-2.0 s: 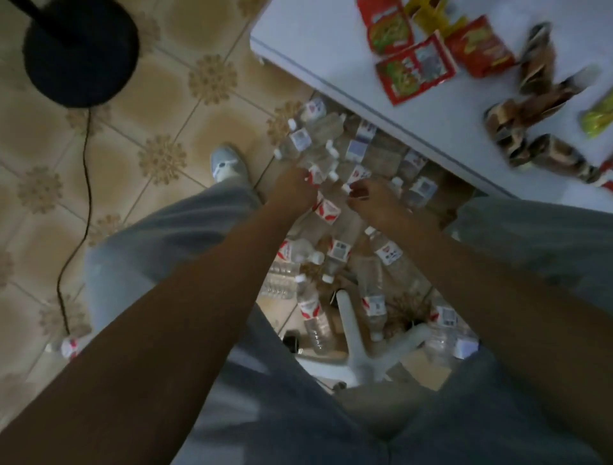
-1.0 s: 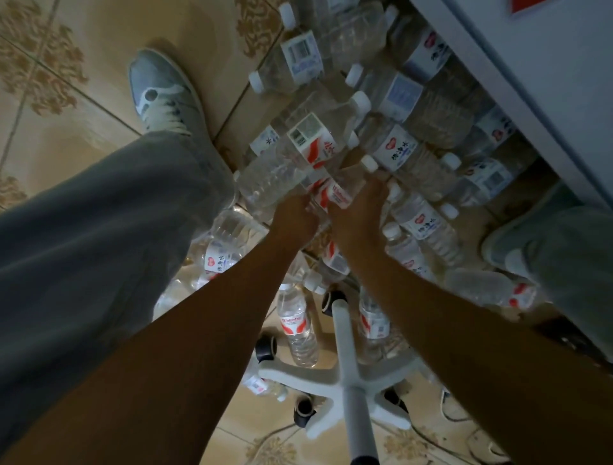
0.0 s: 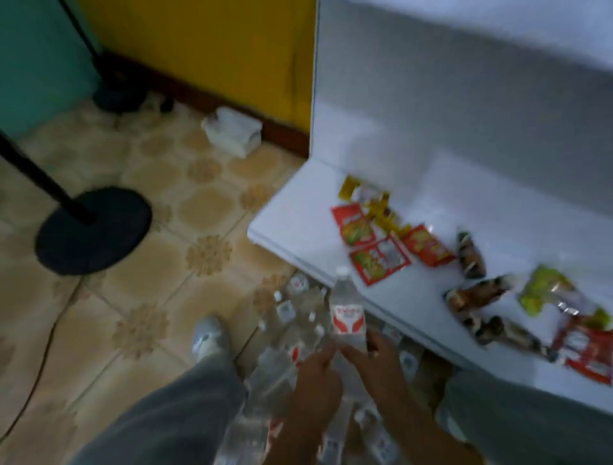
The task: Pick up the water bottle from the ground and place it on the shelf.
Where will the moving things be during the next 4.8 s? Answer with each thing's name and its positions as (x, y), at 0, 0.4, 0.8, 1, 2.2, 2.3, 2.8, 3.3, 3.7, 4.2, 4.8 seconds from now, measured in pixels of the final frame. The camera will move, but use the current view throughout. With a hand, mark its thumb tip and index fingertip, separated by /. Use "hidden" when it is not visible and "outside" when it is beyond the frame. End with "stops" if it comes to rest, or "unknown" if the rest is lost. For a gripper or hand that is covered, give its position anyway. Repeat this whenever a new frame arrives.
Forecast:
clear water bottle with red and white label: (349, 328) outside outside hidden outside stops
clear water bottle with red and white label: (272, 440) (272, 440) (272, 440) (272, 440) (272, 440) (272, 440) (272, 440) (272, 440) (270, 425) (309, 377) outside
left hand: (338, 379)/(350, 353) (398, 404)/(424, 359) unknown
right hand: (336, 342)/(346, 337) outside unknown

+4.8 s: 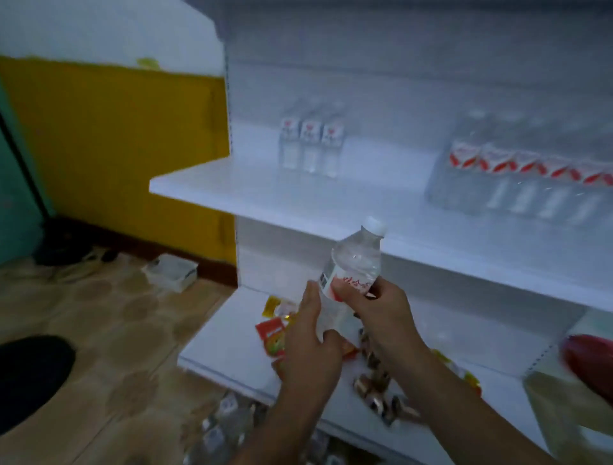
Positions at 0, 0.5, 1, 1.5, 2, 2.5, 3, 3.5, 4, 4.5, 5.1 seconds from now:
clear water bottle with red and white label: (347, 280) outside (580, 204) (531, 177) (520, 171) stops
clear water bottle with red and white label: outside outside outside outside outside outside outside outside outside (209, 405) (381, 237)
left hand: (327, 329)/(317, 275) (573, 290)/(578, 222) (540, 228)/(557, 197) (484, 241)/(475, 226) (483, 236)/(474, 226) (370, 311)/(365, 285) (209, 458)/(216, 438) outside outside (204, 421)/(211, 395) (353, 295)/(358, 229)
right hand: (333, 285)/(338, 276) (593, 267)/outside (552, 225)/(568, 204) (523, 184)/(529, 181) (507, 188)/(520, 178) (410, 263)/(412, 242) (281, 441)/(288, 428) outside outside (211, 391)/(215, 391) (361, 246)/(391, 213)

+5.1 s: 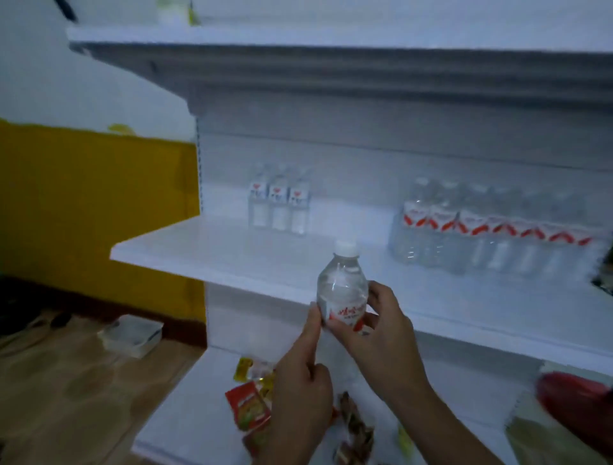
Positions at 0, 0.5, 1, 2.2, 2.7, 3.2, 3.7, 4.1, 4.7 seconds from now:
clear water bottle with red and white label: (343, 309) (610, 306) (553, 257) hidden hidden hidden hidden (501, 234) (501, 234)
clear water bottle with red and white label: outside outside outside outside outside outside outside (347, 392) outside
left hand: (319, 371)/(321, 301) (547, 371)/(558, 304) (517, 295)/(518, 261) (285, 445)/(284, 417) outside outside outside (329, 437)/(334, 395) outside
right hand: (323, 320)/(351, 285) (581, 315)/outside (530, 265)/(553, 248) (344, 397)/(347, 372) outside outside outside (331, 430)/(345, 374) outside

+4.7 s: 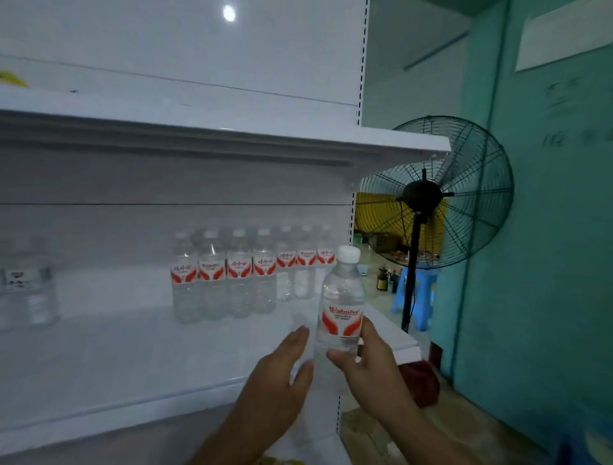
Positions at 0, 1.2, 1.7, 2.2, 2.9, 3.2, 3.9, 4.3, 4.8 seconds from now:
clear water bottle with red and white label: (341, 321) (287, 268) stops
clear water bottle with red and white label: outside outside outside outside outside outside (194, 464) (386, 338) (328, 294)
left hand: (313, 357)/(309, 321) (167, 451)/(171, 415) unknown
right hand: (328, 352)/(335, 318) (246, 337)/(253, 323) outside outside outside outside outside (373, 367)/(396, 330) (320, 305)/(330, 283)

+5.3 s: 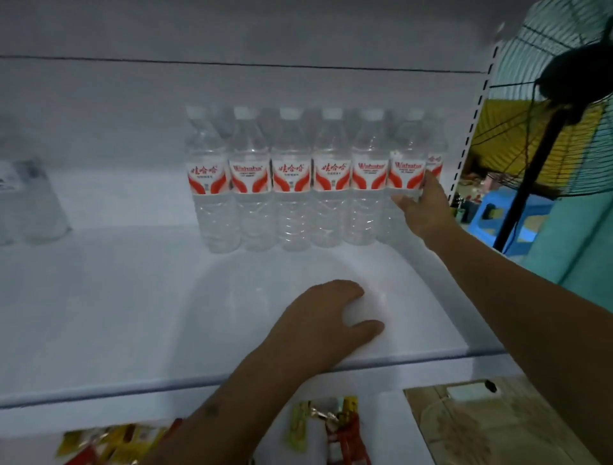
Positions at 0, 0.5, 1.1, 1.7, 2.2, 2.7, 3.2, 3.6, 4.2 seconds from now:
clear water bottle with white heart-logo label: outside outside outside outside outside hidden hidden (6, 266) (81, 184)
left hand: (380, 320)/(363, 278) outside/(163, 462) outside outside outside unknown
right hand: (394, 197)/(405, 174) (320, 333)/(332, 283) outside outside outside unknown

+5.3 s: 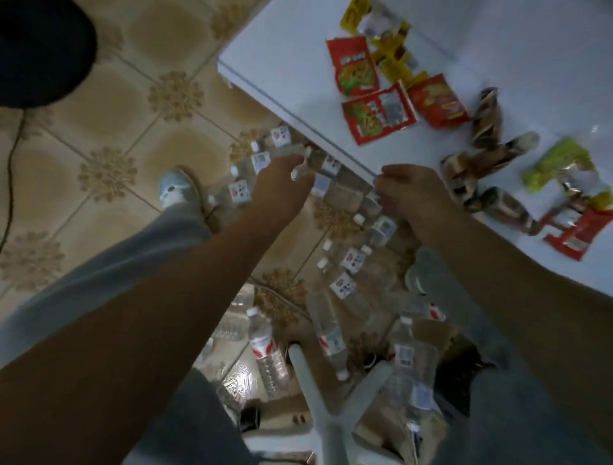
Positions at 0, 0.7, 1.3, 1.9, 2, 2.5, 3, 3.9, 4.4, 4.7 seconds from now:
clear water bottle with white heart-logo label: (332, 191) (324, 190) (330, 24) hidden hidden hidden hidden hidden hidden hidden
left hand: (312, 171)/(301, 156) (310, 207)/(304, 195) (311, 106)/outside unknown
right hand: (371, 183)/(374, 177) (322, 197)/(323, 181) (311, 40)/outside unknown

